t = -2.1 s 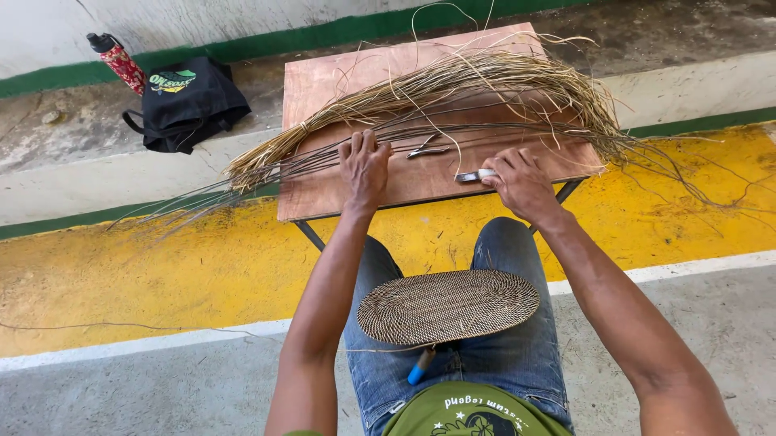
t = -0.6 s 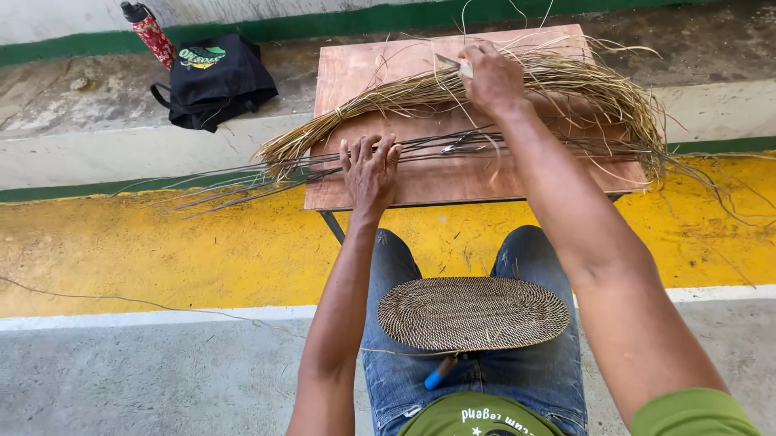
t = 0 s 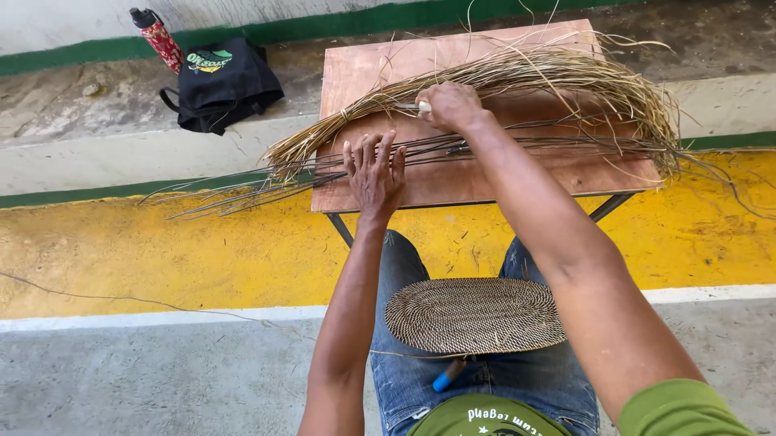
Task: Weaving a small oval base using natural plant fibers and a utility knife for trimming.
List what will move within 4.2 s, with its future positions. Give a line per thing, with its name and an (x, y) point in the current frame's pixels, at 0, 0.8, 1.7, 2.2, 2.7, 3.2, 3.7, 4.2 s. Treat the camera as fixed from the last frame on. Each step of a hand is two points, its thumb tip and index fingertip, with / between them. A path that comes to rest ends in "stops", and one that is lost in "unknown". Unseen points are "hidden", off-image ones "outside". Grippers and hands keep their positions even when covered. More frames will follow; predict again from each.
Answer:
wooden-handled utility knife: (426, 108) (414, 106) (716, 155) (607, 286) (555, 328) outside (632, 346) (605, 260)
single pale fiber strand: hidden hidden hidden (578, 192) (507, 293) (515, 319) (529, 342) (539, 267)
left hand: (403, 149)/(389, 131) (335, 122)/(336, 117) (333, 127)/(335, 121) (340, 109)/(330, 104) (496, 248)/(501, 249) (474, 209)/(482, 212) (492, 238)/(496, 243) (517, 288)/(523, 286)
right hand: (419, 115)/(416, 104) (420, 98)/(412, 100) (676, 135)/(675, 148) (572, 275)/(570, 269) (529, 325)/(527, 329) outside (601, 350)/(585, 346) (565, 248)/(565, 245)

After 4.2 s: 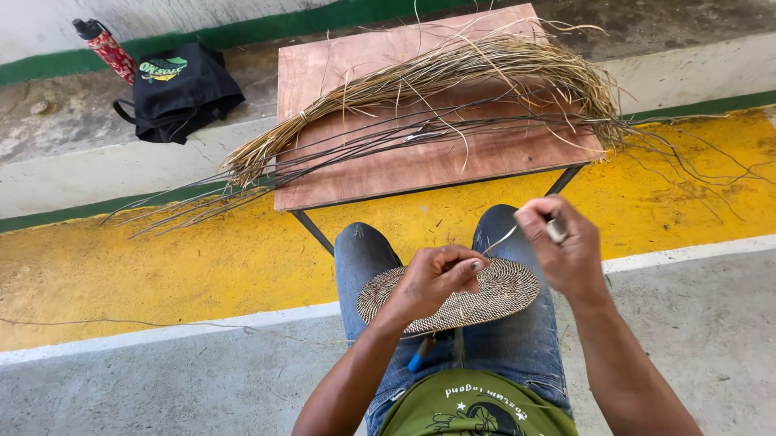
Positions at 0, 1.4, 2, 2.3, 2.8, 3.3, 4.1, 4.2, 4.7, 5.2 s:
wooden-handled utility knife: (557, 229) (520, 276) (577, 253) (510, 276) (519, 270) (500, 259) (492, 272) (492, 271) (497, 270) (501, 271)
single pale fiber strand: (498, 242) (501, 275) (493, 280) (493, 278) (488, 290) (457, 269) (473, 273) (473, 273) (479, 276) (475, 269)
left hand: (480, 264)/(487, 263) (490, 286)/(496, 298) (486, 295)/(488, 303) (485, 282)/(486, 283) (486, 293)/(480, 300) (461, 272)/(454, 275) (465, 274)/(474, 287) (465, 275)/(474, 288) (472, 280)/(476, 290) (465, 279)/(469, 287)
right hand: (520, 221)/(520, 219) (516, 277)/(508, 260) (575, 247)/(571, 236) (504, 281)/(497, 271) (513, 277)/(506, 271) (497, 260)/(490, 234) (495, 274)/(488, 258) (495, 275)/(487, 260) (501, 272)/(491, 257) (507, 273)/(490, 258)

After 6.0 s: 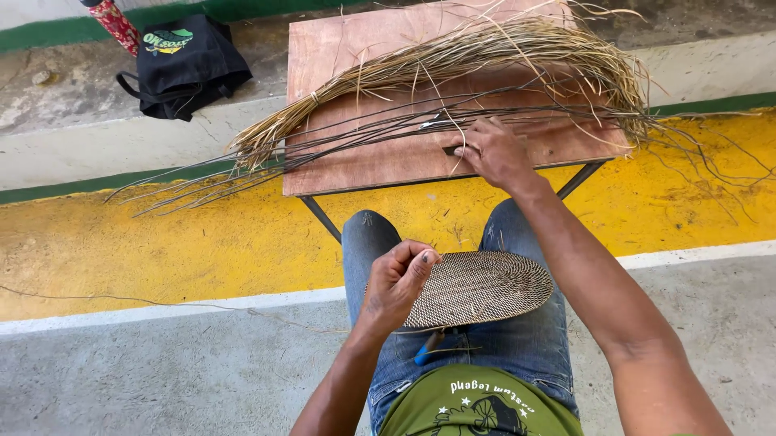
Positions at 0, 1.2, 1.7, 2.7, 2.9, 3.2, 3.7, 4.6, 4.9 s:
wooden-handled utility knife: (470, 149) (493, 145) stops
oval woven base: (462, 289) (462, 289) (460, 273) (453, 254) (457, 256) (458, 257) (458, 256) (458, 265) (458, 264)
blue-handled awl: (428, 348) (428, 348) (428, 348) (518, 299) (506, 295) (498, 300) (485, 289) (501, 268) (503, 265)
single pale fiber strand: (436, 256) (649, 154) (548, 207) (310, 264) (448, 255) (420, 183) (406, 178) (494, 177) (481, 170)
left hand: (429, 255)/(437, 259) (437, 349)/(435, 310) (428, 279)/(429, 267) (433, 245)/(428, 235) (451, 265)/(436, 249) (445, 258)/(439, 251) (443, 252)/(437, 249) (443, 277)/(441, 268) (446, 273)/(443, 266)
right hand: (457, 153)/(457, 142) (601, 237)/(588, 232) (513, 287)/(505, 285) (474, 293)/(472, 289) (461, 280)/(462, 273) (451, 283)/(448, 263) (442, 274)/(442, 263) (453, 253)/(459, 245) (455, 252)/(455, 250)

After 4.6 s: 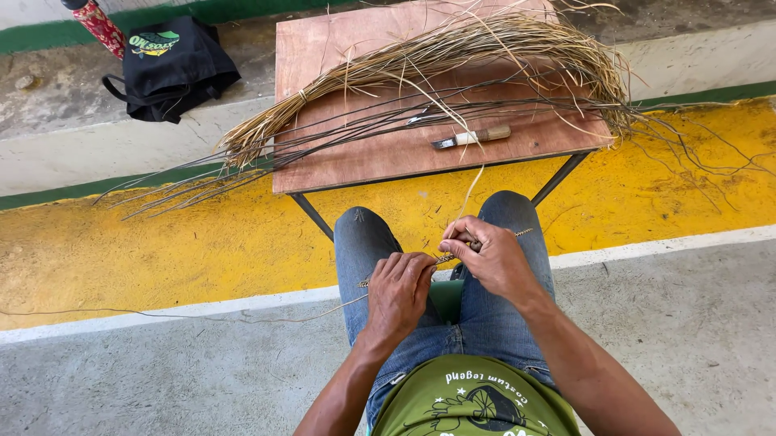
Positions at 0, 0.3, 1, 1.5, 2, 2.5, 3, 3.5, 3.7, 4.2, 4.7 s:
blue-handled awl: (474, 246) (476, 243) (476, 255) (482, 267) (485, 256) (477, 253) (467, 250) hidden hidden hidden hidden
single pale fiber strand: (480, 170) (467, 164) (475, 167) (460, 166) (473, 169) (464, 169) (465, 168) (475, 166) (463, 168) (441, 268) (438, 314)
left hand: (433, 270)/(430, 261) (435, 266)/(432, 259) (435, 270)/(432, 263) (433, 270)/(427, 265) (427, 259)/(419, 251) (430, 261)/(427, 254) (430, 258)/(428, 253) (435, 249)/(433, 245) (435, 252)/(438, 238) (433, 242)/(437, 227) (431, 241)/(435, 228)
right hand: (442, 246)/(448, 238) (444, 245)/(444, 243) (445, 250)/(443, 257) (448, 266)/(451, 253) (450, 259)/(452, 251) (441, 250)/(437, 245) (441, 249)/(441, 243) (447, 251)/(450, 243) (449, 265)/(446, 257) (442, 342)/(426, 340) outside/(426, 428)

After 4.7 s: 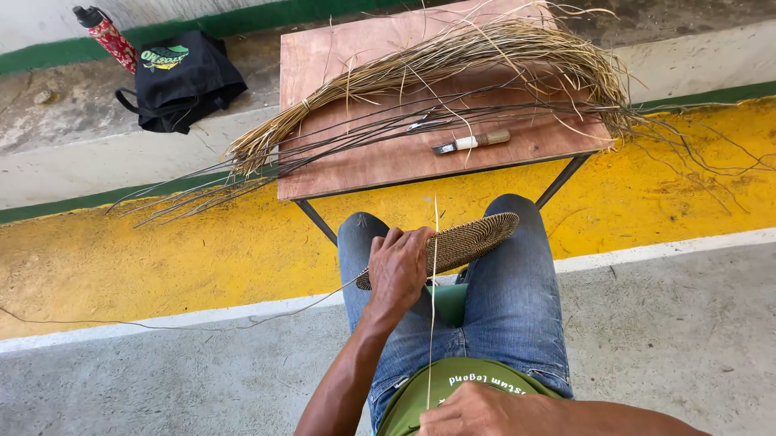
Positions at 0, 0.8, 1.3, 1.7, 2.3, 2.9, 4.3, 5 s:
single pale fiber strand: (433, 315) (457, 324) (457, 330) (459, 335) (454, 323) (472, 247) (413, 176) (425, 249)
left hand: (427, 243)/(431, 231) (432, 256)/(437, 243) (433, 266)/(437, 250) (436, 268)/(440, 255) (435, 261)/(432, 256) (429, 252)/(425, 249) (419, 237)/(419, 231) (416, 228)/(415, 226)
right hand: outside/(421, 429) (453, 232)/(447, 222) (446, 242)/(445, 237) (446, 246)/(445, 244) (444, 252)/(440, 242) (443, 277)/(439, 269) (428, 222)/(433, 209) (432, 296)/(432, 281)

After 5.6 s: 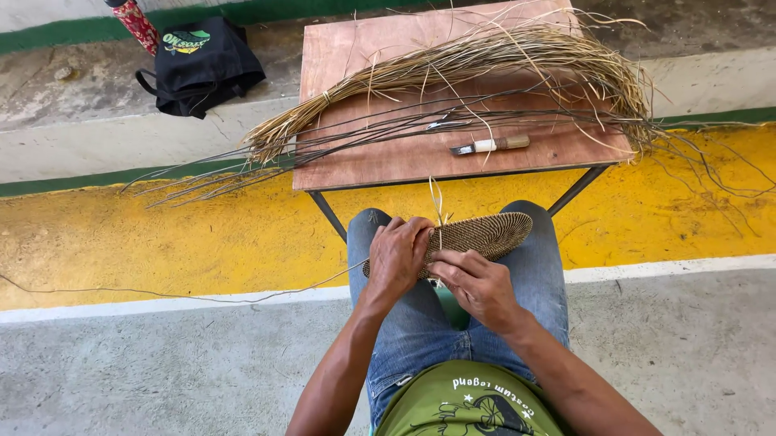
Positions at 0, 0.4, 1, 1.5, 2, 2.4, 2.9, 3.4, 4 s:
blue-handled awl: hidden hidden (474, 213) (475, 221) (473, 221) (469, 229) hidden hidden hidden
single pale fiber strand: (440, 230) (439, 269) (455, 252) (467, 263) (468, 263) (467, 270) (461, 235) (454, 241) (444, 213)
left hand: (430, 232)/(429, 228) (432, 232)/(429, 229) (436, 252)/(437, 245) (435, 255)/(434, 247) (437, 256)/(436, 249) (437, 257)/(436, 251) (438, 240)/(438, 235) (437, 255)/(445, 227) (430, 247)/(442, 224)
right hand: (442, 278)/(432, 266) (412, 345)/(406, 326) (444, 209)/(443, 203) (446, 221)/(449, 213) (450, 221)/(452, 216) (445, 237)/(442, 221) (454, 269)/(446, 258) (446, 279)/(439, 269) (476, 247)/(472, 231)

